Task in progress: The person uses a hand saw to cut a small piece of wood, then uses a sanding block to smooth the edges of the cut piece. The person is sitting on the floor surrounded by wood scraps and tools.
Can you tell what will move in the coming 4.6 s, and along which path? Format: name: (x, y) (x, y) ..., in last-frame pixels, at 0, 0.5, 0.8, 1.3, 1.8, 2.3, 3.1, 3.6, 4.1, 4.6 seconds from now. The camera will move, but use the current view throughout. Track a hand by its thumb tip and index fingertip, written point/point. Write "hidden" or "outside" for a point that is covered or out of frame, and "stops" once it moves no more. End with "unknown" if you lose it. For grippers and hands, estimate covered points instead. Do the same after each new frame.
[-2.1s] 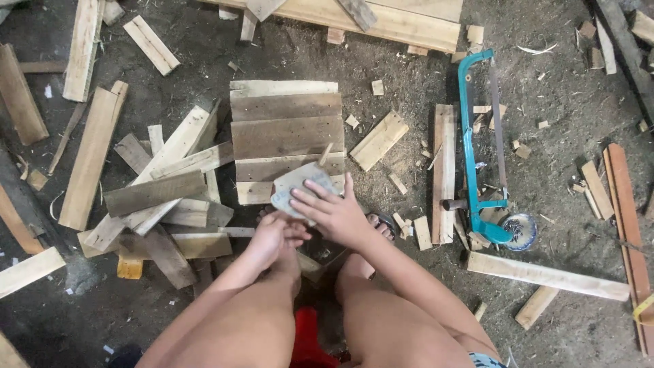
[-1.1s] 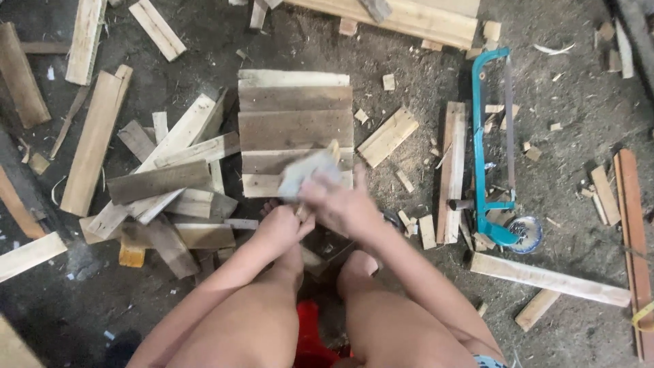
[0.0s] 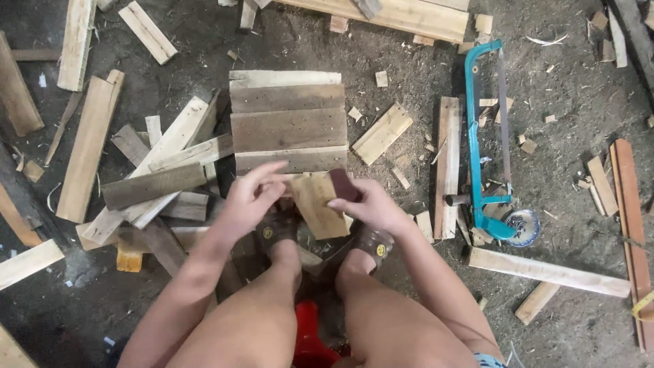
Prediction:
short pale wooden slat: (319, 204) (311, 180) (305, 181) (308, 180) (309, 181) (310, 186) (314, 187) (316, 179) (300, 177) (311, 183)
gray and maroon sandpaper piece: (344, 186) (352, 149) (318, 169) (304, 180) (336, 157) (319, 172) (325, 189) (329, 200) (390, 166) (310, 170)
left hand: (287, 185)/(293, 169) (271, 185)/(274, 183) (274, 195)/(276, 184) (278, 198)/(278, 185) (279, 198)/(277, 185) (286, 201)/(284, 188) (282, 198)/(288, 190) (302, 210)/(288, 189) (285, 204)/(279, 195) (289, 210)/(291, 203)
right hand: (325, 208)/(336, 203) (350, 164)/(348, 145) (310, 198)/(304, 181) (310, 206)/(297, 188) (334, 184)/(332, 168) (326, 198)/(308, 175) (311, 217)/(309, 195) (316, 210)/(323, 207) (375, 186)/(379, 196) (320, 196)/(301, 184)

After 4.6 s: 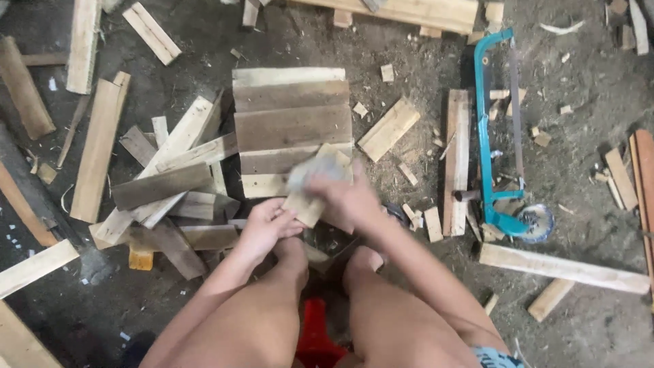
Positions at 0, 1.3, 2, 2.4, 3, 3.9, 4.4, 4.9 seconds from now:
short pale wooden slat: (317, 185) (317, 178) (303, 175) (305, 172) (305, 170) (311, 173) (321, 185) (319, 186)
gray and maroon sandpaper piece: (316, 173) (316, 177) (365, 148) (320, 175) (320, 173) (391, 153) (350, 160) (350, 161)
left hand: (295, 213)/(297, 205) (292, 200)/(294, 198) (279, 196)/(280, 194) (281, 194)/(286, 194) (279, 195)/(285, 194) (286, 212)/(289, 199) (298, 218)/(301, 204) (305, 215)/(308, 218)
right hand: (326, 198)/(307, 187) (328, 184)/(329, 168) (363, 164)/(359, 153) (329, 206)/(311, 189) (327, 200)/(310, 181) (388, 170)/(382, 179) (354, 184)/(342, 164) (350, 191)/(340, 164)

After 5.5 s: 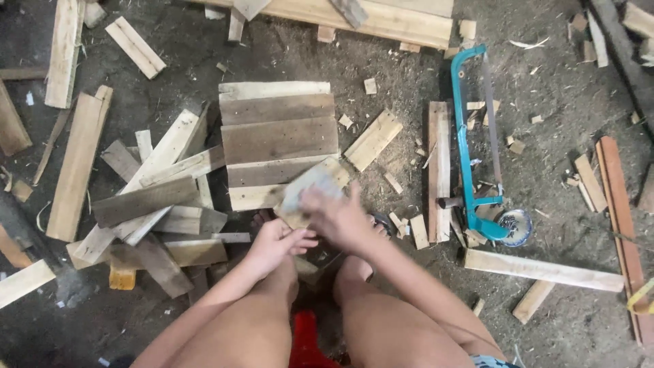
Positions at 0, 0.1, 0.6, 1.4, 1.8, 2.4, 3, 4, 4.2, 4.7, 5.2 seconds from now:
short pale wooden slat: (312, 192) (312, 192) (316, 192) (307, 184) (305, 190) (298, 184) (291, 182) (271, 189) (245, 185) (171, 172) (179, 183)
gray and maroon sandpaper piece: (310, 191) (305, 199) (337, 166) (397, 176) (418, 180) (439, 183) (383, 191) (422, 194) stops
left hand: (304, 230)/(307, 228) (304, 230)/(307, 228) (310, 229)/(312, 223) (296, 220)/(301, 219) (284, 216)/(286, 212) (279, 213)/(275, 199) (277, 214)/(279, 208) (260, 231)/(264, 211) (239, 226)/(241, 208) (159, 208)/(158, 190) (162, 214)/(163, 206)
right hand: (313, 216)/(303, 202) (311, 224)/(301, 206) (334, 191)/(327, 175) (412, 173)/(410, 171) (426, 179)/(429, 181) (435, 183)/(437, 169) (375, 205)/(375, 188) (457, 230)/(467, 218) (459, 237)/(461, 234) (453, 240)/(453, 232) (461, 240)/(455, 238)

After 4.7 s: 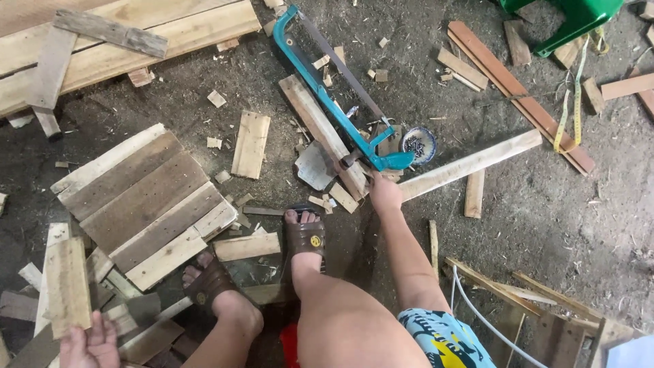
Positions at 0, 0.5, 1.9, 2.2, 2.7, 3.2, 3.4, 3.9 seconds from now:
short pale wooden slat: (68, 287) (90, 290) (98, 296) (101, 296) (95, 299) stops
teal hacksaw: (338, 91) (338, 91) (338, 91) (342, 83) (341, 83) (343, 72) stops
small dark-headed hammer: (354, 158) (354, 158) (358, 154) (358, 152) (361, 134) (364, 117) stops
left hand: (75, 326)/(66, 310) (88, 328)/(86, 320) (96, 333)/(98, 333) (97, 332)/(98, 334) (92, 334)/(91, 327) (93, 335)/(92, 323) (93, 336)/(93, 329) (93, 336)/(95, 334)
right hand: (376, 183)/(374, 176) (380, 180)/(376, 180) (378, 164)/(382, 163) (366, 161)/(371, 149) (377, 159)/(364, 146) (368, 144)/(367, 137) (362, 147)/(364, 148) (363, 156)/(366, 147)

